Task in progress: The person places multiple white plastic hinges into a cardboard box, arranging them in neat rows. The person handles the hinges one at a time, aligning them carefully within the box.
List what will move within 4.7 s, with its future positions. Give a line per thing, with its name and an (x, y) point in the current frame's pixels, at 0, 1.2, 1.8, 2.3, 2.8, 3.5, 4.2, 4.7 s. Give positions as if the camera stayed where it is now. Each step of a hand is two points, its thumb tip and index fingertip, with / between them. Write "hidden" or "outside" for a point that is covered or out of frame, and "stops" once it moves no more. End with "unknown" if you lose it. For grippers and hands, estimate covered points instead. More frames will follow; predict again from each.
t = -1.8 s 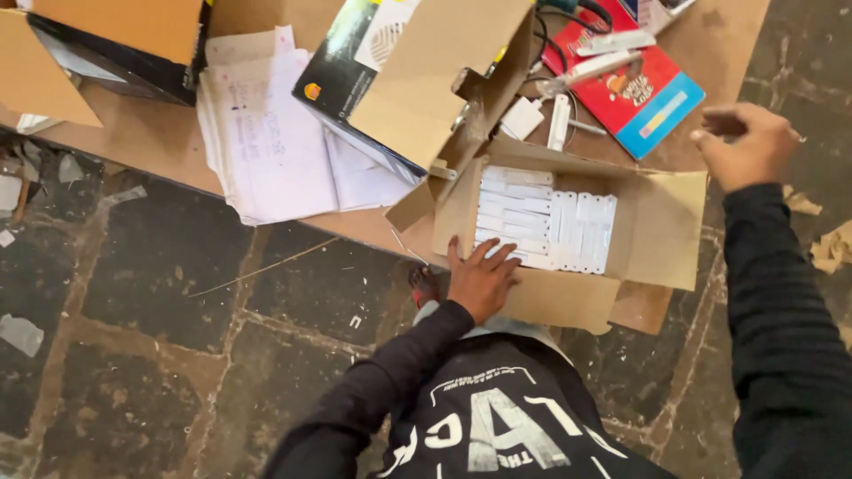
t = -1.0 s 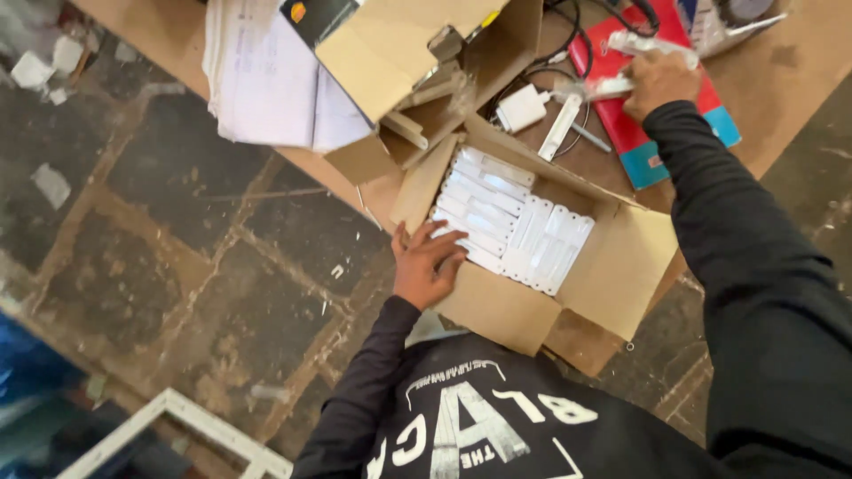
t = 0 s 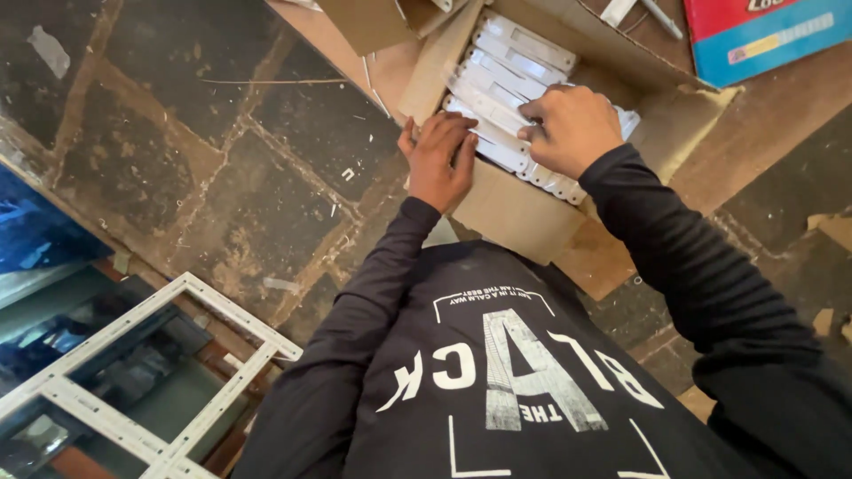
white plastic hinge: (499, 112) (467, 132) hidden hidden hidden hidden hidden hidden
white plastic hinge: (619, 9) (619, 9) (619, 9) (655, 22) outside (521, 103) (514, 124) (522, 110)
left hand: (473, 139)/(475, 131) (463, 156)/(468, 127) (474, 153)/(479, 135) (484, 151)/(490, 142) (480, 149)/(485, 139) (485, 151)/(487, 143) (486, 152)/(488, 137) (485, 150)/(486, 134)
right hand: (526, 132)/(525, 113) (478, 136)/(482, 122) outside (668, 31)/(647, 9) outside (539, 77)/(543, 117) (515, 92)/(529, 126) (536, 127)/(539, 109)

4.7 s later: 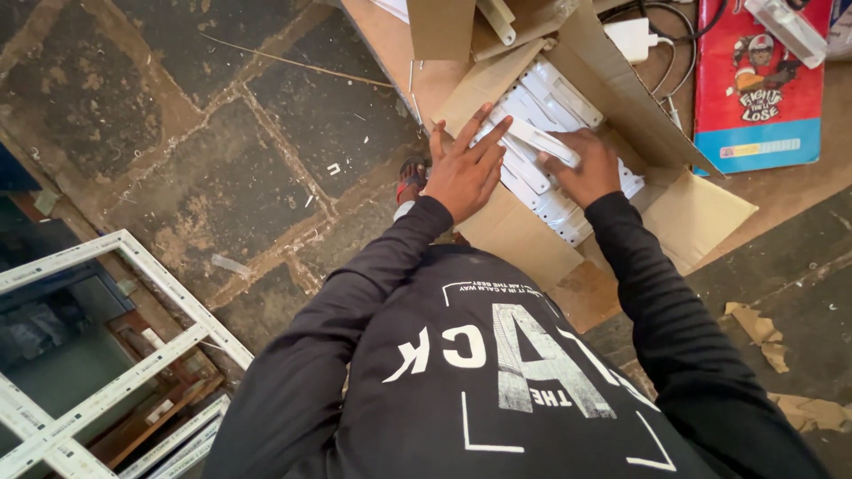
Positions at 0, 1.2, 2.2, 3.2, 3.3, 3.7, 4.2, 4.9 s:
white plastic hinge: (535, 137) (534, 137) (551, 146) (543, 128) (536, 124) (536, 135) (533, 143) hidden
left hand: (497, 163)/(500, 149) (493, 165)/(500, 123) (494, 170)/(509, 142) (490, 168)/(505, 126) (491, 166)/(496, 121) (494, 166)/(506, 122) (496, 167)/(510, 127) (498, 168)/(516, 134)
right hand: (544, 155)/(549, 140) (535, 149)/(535, 135) (552, 145)/(557, 124) (558, 134)/(559, 117) (547, 127)/(547, 115) (544, 141)/(561, 135) (531, 150)/(547, 145) (613, 96)/(611, 92)

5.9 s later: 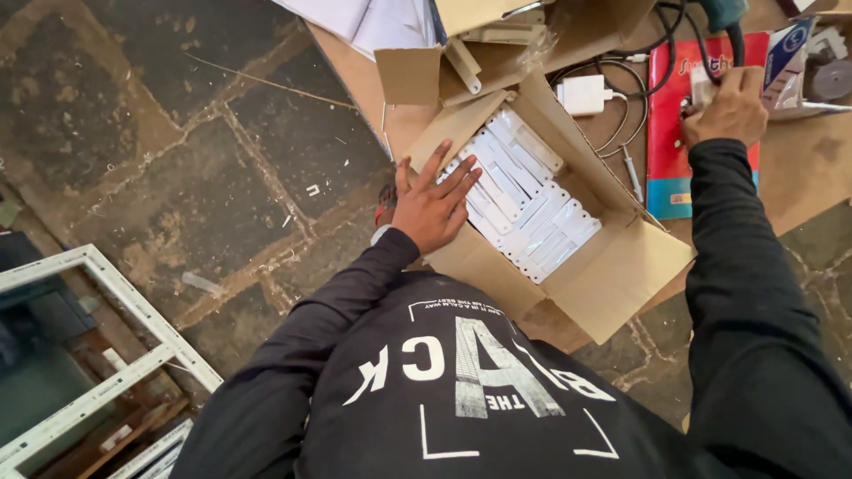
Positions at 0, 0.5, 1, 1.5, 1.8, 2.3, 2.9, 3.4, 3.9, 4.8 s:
white plastic hinge: (703, 90) (766, 185) (516, 200) (507, 168) (501, 165) (499, 164) (493, 163) hidden hidden hidden
white plastic hinge: (462, 65) (462, 65) (462, 65) (462, 65) (462, 65) (462, 65) (462, 65) (462, 65) (469, 84) (531, 194)
left hand: (459, 202)/(478, 173) (460, 204)/(478, 172) (463, 203)/(471, 182) (466, 204)/(481, 173) (465, 202)/(481, 171) (466, 201)/(480, 165) (462, 200)/(490, 155) (467, 197)/(485, 152) (465, 203)/(487, 157) (466, 203)/(490, 162)
right hand: (708, 115)/(725, 87) (757, 192)/(755, 167) (540, 195)/(525, 186) (522, 172)/(517, 162) (513, 168)/(509, 157) (505, 169)/(504, 157) (503, 168)/(502, 167) (540, 122)/(532, 114) (485, 93)/(489, 78) (546, 206)/(550, 187)

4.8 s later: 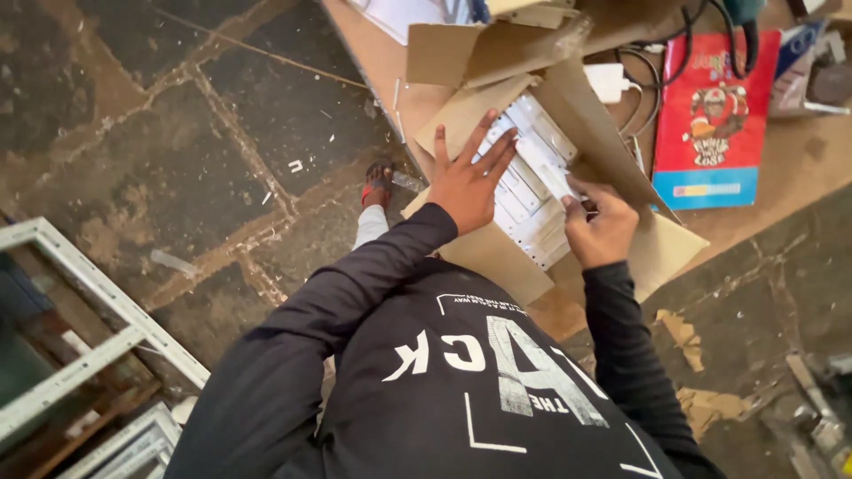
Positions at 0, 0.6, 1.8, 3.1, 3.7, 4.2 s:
white plastic hinge: (554, 180) (534, 162) hidden hidden hidden hidden
white plastic hinge: hidden hidden hidden (547, 119) (546, 149) hidden
left hand: (484, 185)/(513, 143) (484, 185)/(523, 138) (492, 180)/(522, 135) (490, 188)/(524, 138) (493, 185)/(535, 133) (500, 177)/(541, 128)
right hand: (568, 193)/(574, 173) (546, 166)/(544, 155) (535, 25)/outside (557, 147)/(555, 131) (552, 168)/(538, 147) (674, 74)/(657, 61)

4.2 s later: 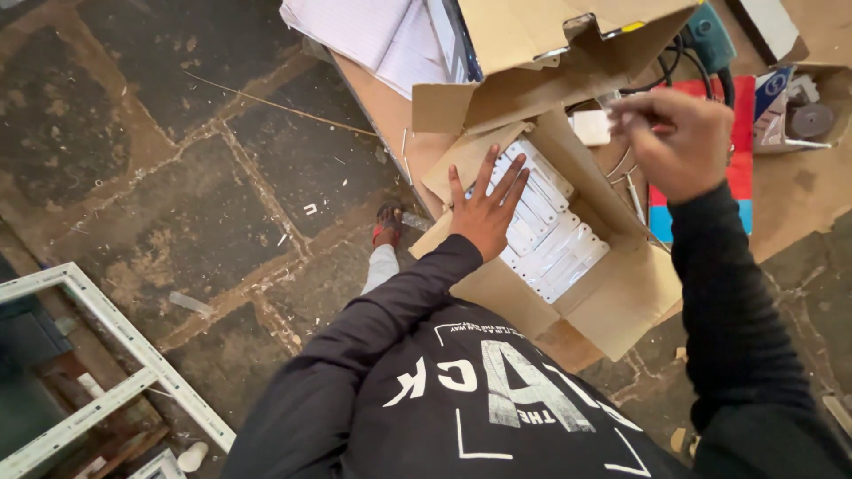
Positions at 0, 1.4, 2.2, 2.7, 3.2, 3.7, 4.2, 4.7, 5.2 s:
white plastic hinge: hidden (692, 156) (574, 198) (547, 180) (539, 177) (557, 191) stops
white plastic hinge: hidden (539, 84) (539, 84) (539, 84) (539, 84) (539, 84) (539, 84) (566, 90) (590, 95)
left hand: (491, 214)/(523, 169) (486, 220)/(518, 168) (482, 226)/(525, 183) (482, 230)/(523, 185) (483, 228)/(525, 187) (485, 230)/(522, 185) (489, 232)/(528, 190) (471, 245)/(483, 203) (417, 270)/(400, 230)
right hand: (629, 119)/(613, 110) (675, 187)/(699, 176) (591, 205)/(593, 201) (558, 200)/(549, 177) (541, 203)/(538, 172) (606, 139)/(592, 125) (558, 118)/(572, 86) (553, 94)/(570, 69) (622, 119)/(640, 104)

